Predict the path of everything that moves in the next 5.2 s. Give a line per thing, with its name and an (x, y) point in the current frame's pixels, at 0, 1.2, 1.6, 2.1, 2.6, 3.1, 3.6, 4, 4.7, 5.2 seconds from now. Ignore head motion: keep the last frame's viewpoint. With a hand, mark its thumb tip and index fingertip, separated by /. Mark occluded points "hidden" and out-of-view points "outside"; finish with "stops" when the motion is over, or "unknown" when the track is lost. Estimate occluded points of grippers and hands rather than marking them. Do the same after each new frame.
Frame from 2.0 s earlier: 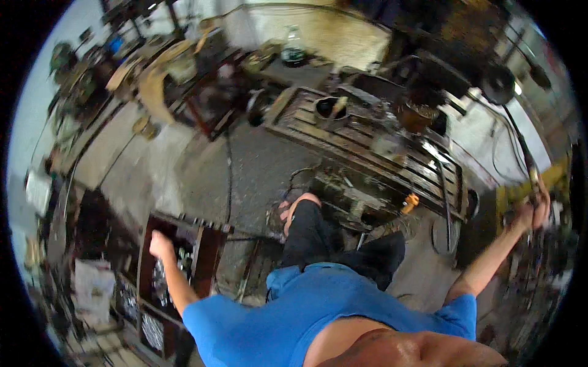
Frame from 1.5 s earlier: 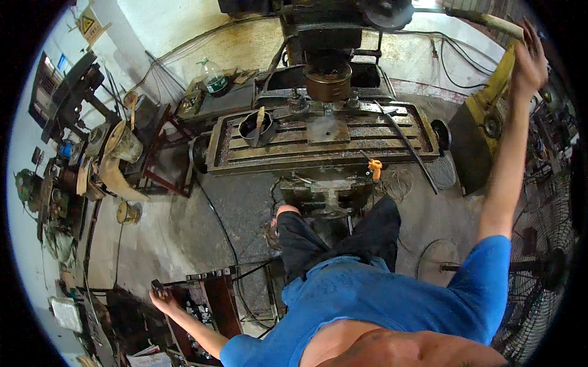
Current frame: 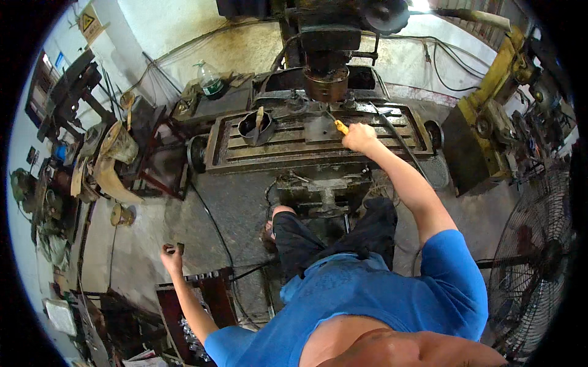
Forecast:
orange air blow gun: (341, 127) (359, 139) (380, 149) (369, 166) stops
machine feed lever with pale grip: (469, 15) (469, 15) (469, 15) (469, 15) (469, 15) (452, 70) (454, 73) (457, 68) (451, 77) (446, 83)
small oil brush: (258, 122) (258, 122) (258, 122) (258, 122) (258, 122) (258, 122) (262, 117) (269, 120) (305, 112) (314, 121)
small metal block: (175, 249) (292, 150) (317, 127) (321, 119) (319, 115) (320, 115) hidden hidden hidden hidden
left hand: (178, 244)/(172, 245) (298, 153)/(290, 144) (317, 132)/(311, 126) (320, 123)/(318, 118) (320, 119)/(310, 116) (322, 119)/(311, 120) (277, 125)/(266, 112) (264, 131)/(262, 130) (305, 117)/(305, 115) (302, 128)/(301, 124)
right hand: (349, 138)/(354, 137) (366, 153)/(371, 149) (384, 159)/(374, 152) (382, 180)/(380, 173) (473, 70)/(473, 48) (483, 115)/(474, 99) (479, 112)/(475, 98) (480, 105)/(477, 89) (474, 115)/(470, 106) (467, 122)/(462, 113)

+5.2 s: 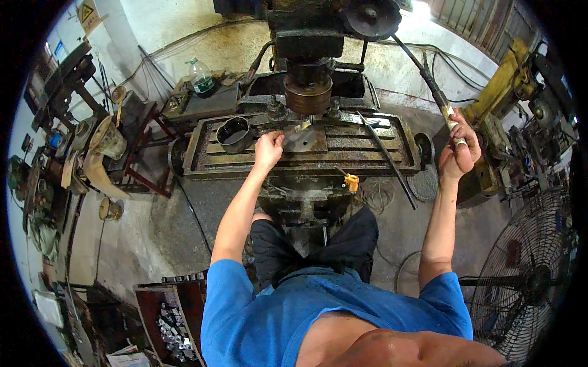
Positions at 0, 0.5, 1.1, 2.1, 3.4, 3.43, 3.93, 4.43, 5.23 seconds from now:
orange air blow gun: (351, 181) (351, 181) (351, 181) (351, 181) (329, 148) (327, 144) (363, 172) (334, 169) (313, 205)
machine feed lever with pale grip: (440, 98) (437, 100) (450, 91) (472, 22) (472, 15) stops
small oil brush: (296, 129) (299, 129) (307, 124) (287, 123) (237, 129) stops
left hand: (282, 136)/(282, 132) (285, 136)/(284, 131) (295, 133)/(294, 130) (273, 136)/(273, 131) (149, 230)/(146, 227) (147, 234)/(144, 231) (139, 296)/(135, 295) (162, 315)/(158, 319) (159, 310)/(155, 311)
right hand: (460, 144)/(456, 134) (455, 148)/(452, 136) (469, 131)/(465, 120) (514, 32)/(510, 20) (339, 167)/(346, 163) (337, 162)/(344, 159) (374, 182)/(381, 178) (352, 185)/(354, 179) (332, 218)/(328, 205)

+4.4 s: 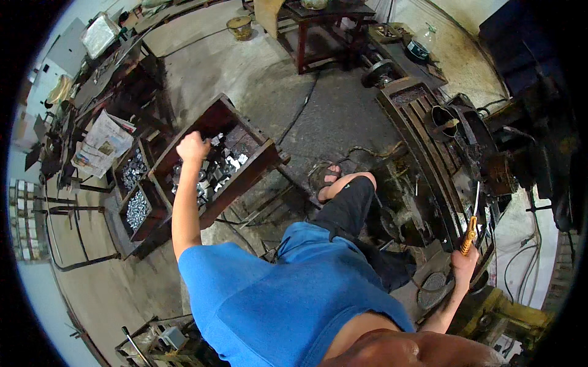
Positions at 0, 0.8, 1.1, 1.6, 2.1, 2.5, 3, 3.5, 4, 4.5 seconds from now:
orange air blow gun: (469, 233) (441, 234) (376, 194) (371, 166) (469, 228) (484, 240) (443, 241) stops
small metal block: hidden (211, 137) (265, 105) (341, 117) (446, 171) (463, 181) (469, 180) (467, 172) stops
left hand: (207, 142)/(199, 140) (212, 136)/(208, 132) (258, 100)/(261, 98) (340, 109)/(337, 109) (446, 170)/(441, 166) (461, 184)/(463, 175) (464, 181)/(466, 178) (465, 177)/(464, 167) stops
right hand: (459, 252)/(463, 250) (434, 254)/(439, 243) (385, 222)/(389, 208) (375, 198)/(380, 191) (457, 244)/(458, 246) (468, 252)/(467, 249) (438, 250)/(439, 249) unknown

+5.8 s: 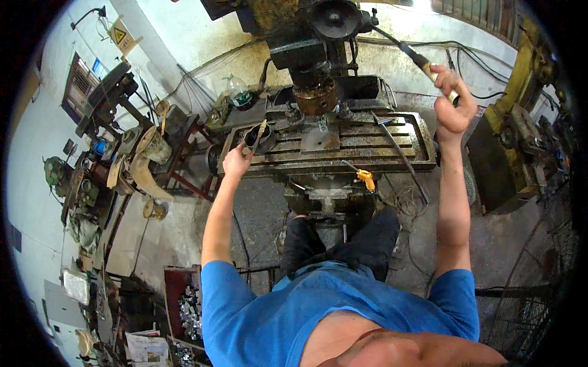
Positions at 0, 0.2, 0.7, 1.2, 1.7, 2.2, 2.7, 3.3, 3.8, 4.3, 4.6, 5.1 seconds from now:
machine feed lever with pale grip: (421, 61) (420, 61) (420, 62) (421, 66) (418, 74) (417, 81) (418, 74) (422, 55) hidden hidden hidden outside
small oil brush: (260, 134) (261, 132) (296, 132) (305, 125) (307, 129) (311, 131) (312, 131) (315, 127) (320, 122) (294, 128) (261, 126) (262, 132)
left hand: (252, 156)/(245, 145) (262, 152)/(252, 135) (281, 143)/(281, 140) (304, 129)/(304, 125) (294, 138)/(296, 135) (297, 137)/(299, 137) (297, 137)/(299, 137) (300, 133)/(303, 135) (308, 128)/(309, 130) (279, 138)/(279, 136) (256, 135)/(254, 133) (250, 147)/(246, 143)
right hand: (443, 99)/(445, 91) (442, 101)/(444, 92) (442, 99)/(444, 92) (445, 108)/(451, 107) (438, 116)/(442, 115) (436, 127)/(439, 126) (440, 114)/(443, 112) (448, 85)/(453, 92) outside/(454, 7) unknown

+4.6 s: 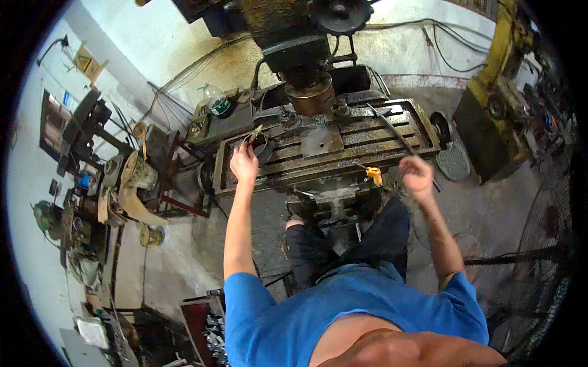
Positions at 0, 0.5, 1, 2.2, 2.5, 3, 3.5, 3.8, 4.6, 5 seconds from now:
orange air blow gun: (373, 173) (377, 172) (359, 156) (352, 162) (352, 175) (291, 244) (251, 272) (260, 263) (351, 149) (390, 128)
small metal block: hidden hidden hidden hidden hidden (197, 304) (209, 265) (220, 251) (287, 171) (304, 145)
left hand: (250, 147)/(247, 145) (245, 161)/(240, 157) (215, 235)/(212, 234) (209, 318)/(206, 324) (211, 317)/(207, 319) (191, 306)/(192, 304) (202, 267)/(203, 267) (211, 253)/(213, 252) (278, 165)/(280, 165) (304, 147)/(302, 146)
right hand: (407, 176)/(404, 164) (373, 185)/(373, 181) (371, 174)/(370, 160) (367, 179)/(371, 172) (367, 188)/(370, 181) (314, 250)/(304, 237) (272, 272)/(270, 262) (286, 265)/(284, 254) (362, 166)/(367, 161) (387, 153)/(378, 145)

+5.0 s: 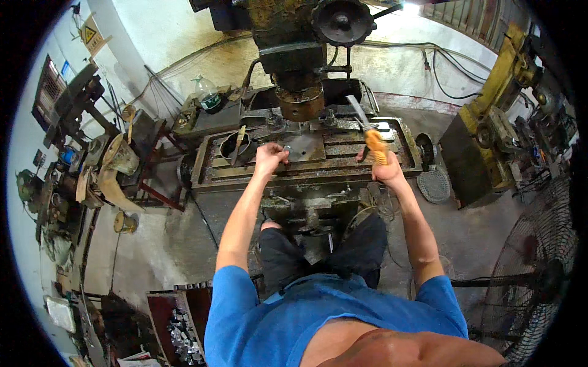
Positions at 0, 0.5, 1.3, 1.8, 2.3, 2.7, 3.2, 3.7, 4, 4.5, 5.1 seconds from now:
orange air blow gun: (375, 144) (354, 175) (350, 187) stops
machine feed lever with pale grip: outside outside outside (448, 15) (434, 67) (430, 77) (426, 76) (433, 78) (421, 78) (432, 82) (431, 79)
small oil brush: (239, 140) (239, 140) (239, 140) (239, 140) (239, 140) (239, 140) (239, 140) (240, 139) (226, 146) (240, 139) (280, 131)
small metal block: (287, 150) (307, 144) (306, 131) (302, 130) (301, 131) (301, 132) (295, 136) hidden hidden hidden hidden
left hand: (287, 152)/(285, 151) (305, 151)/(303, 140) (304, 138)/(302, 133) (304, 135)/(296, 131) (305, 135)/(294, 137) (305, 135)/(294, 136) (291, 134)/(284, 128) (234, 159)/(234, 147) (211, 165)/(203, 155) (245, 161)/(232, 144) (278, 139)/(277, 135)
right hand: (369, 168)/(361, 159) (355, 185)/(350, 176) (401, 167)/(393, 153) (498, 35)/(485, 10) (468, 117)/(470, 105) (462, 123)/(465, 116) (440, 123)/(445, 119) (443, 123)/(448, 118) (429, 115)/(432, 97) (456, 127)/(458, 118) (458, 124)/(459, 119)

